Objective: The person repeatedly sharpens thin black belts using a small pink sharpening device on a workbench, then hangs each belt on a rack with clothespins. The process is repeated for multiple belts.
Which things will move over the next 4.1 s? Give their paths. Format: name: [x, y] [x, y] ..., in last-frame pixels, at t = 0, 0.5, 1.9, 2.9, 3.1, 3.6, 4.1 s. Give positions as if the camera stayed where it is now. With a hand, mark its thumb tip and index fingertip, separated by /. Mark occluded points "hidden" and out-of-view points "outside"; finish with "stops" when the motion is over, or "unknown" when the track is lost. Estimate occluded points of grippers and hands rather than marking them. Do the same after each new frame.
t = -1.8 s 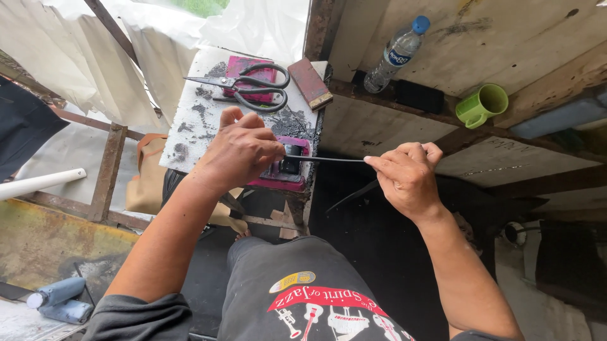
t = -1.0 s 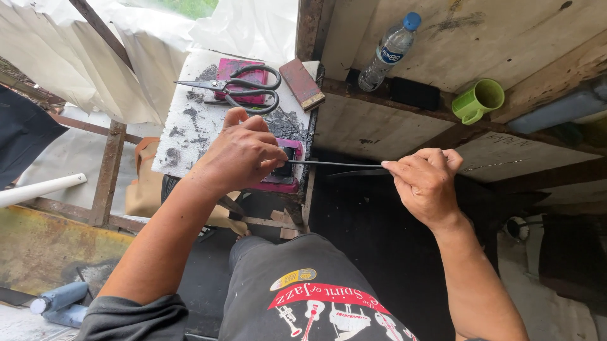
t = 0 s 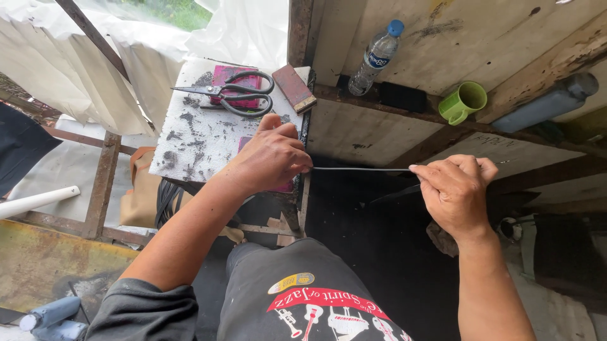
thin black belt: [381, 170] [392, 160] [378, 140] [478, 269] [530, 292] outside outside
left hand: [308, 170]/[305, 170] [307, 161]/[305, 163] [305, 162]/[302, 164] [473, 242]/[466, 241] [541, 277]/[521, 272] outside outside
right hand: [422, 171]/[414, 171] [433, 157]/[425, 160] [417, 154]/[409, 153] [493, 291]/[485, 280] [541, 310]/[537, 300] outside outside

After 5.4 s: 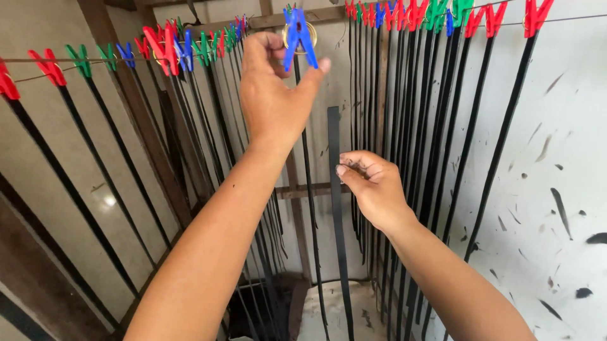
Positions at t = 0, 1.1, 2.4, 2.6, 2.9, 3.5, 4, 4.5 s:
thin black belt: [340, 242] [355, 212] [337, 190] [332, 190] [330, 193] [311, 188] [306, 188] [311, 189]
left hand: [323, 66]/[282, 48] [257, 23]/[275, 34] [270, 17]/[272, 16] [273, 1]/[261, 26] [287, 8]/[266, 26] [281, 20]/[262, 20] [257, 39]/[246, 37] [239, 49]/[255, 51]
right hand: [341, 169]/[338, 158] [345, 122]/[340, 113] [327, 116]/[318, 105] [320, 118]/[312, 106] [314, 121]/[307, 109] [315, 171]/[304, 156] [316, 201]/[305, 188] [322, 210]/[311, 198]

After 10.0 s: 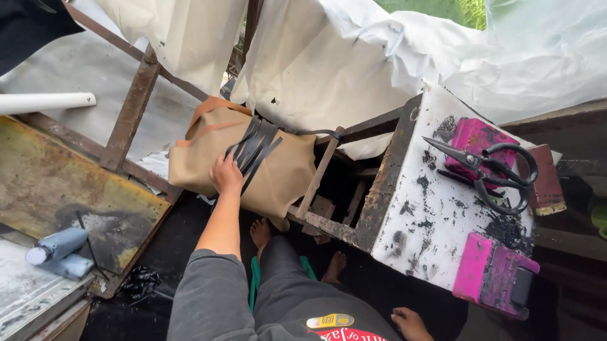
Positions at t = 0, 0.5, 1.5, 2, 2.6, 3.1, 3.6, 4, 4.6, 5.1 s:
thin black belt: hidden [245, 139] [345, 265] [387, 312] outside outside outside [563, 302] outside [605, 321]
left hand: [233, 161]/[231, 153] [221, 158]/[215, 153] [313, 271]/[321, 260] [321, 280]/[329, 263] outside/[451, 331] outside outside outside outside outside
right hand: [392, 315]/[391, 311] [373, 292]/[369, 281] [397, 283]/[393, 278] unknown

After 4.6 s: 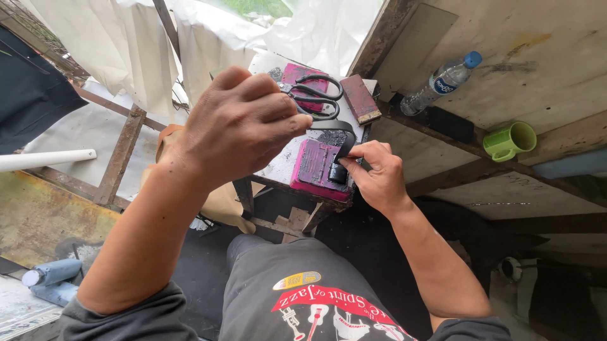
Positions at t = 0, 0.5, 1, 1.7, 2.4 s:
thin black belt: [322, 125] [318, 135] [289, 130] [266, 138] [286, 150]
left hand: [295, 109]/[297, 124] [297, 120]/[297, 128] [270, 120]/[266, 117] [242, 128]/[243, 128] [268, 144]/[271, 143]
right hand: [343, 161]/[345, 157] [343, 165]/[347, 161] [341, 161]/[339, 158] [335, 163]/[334, 163] [339, 162]/[336, 166]

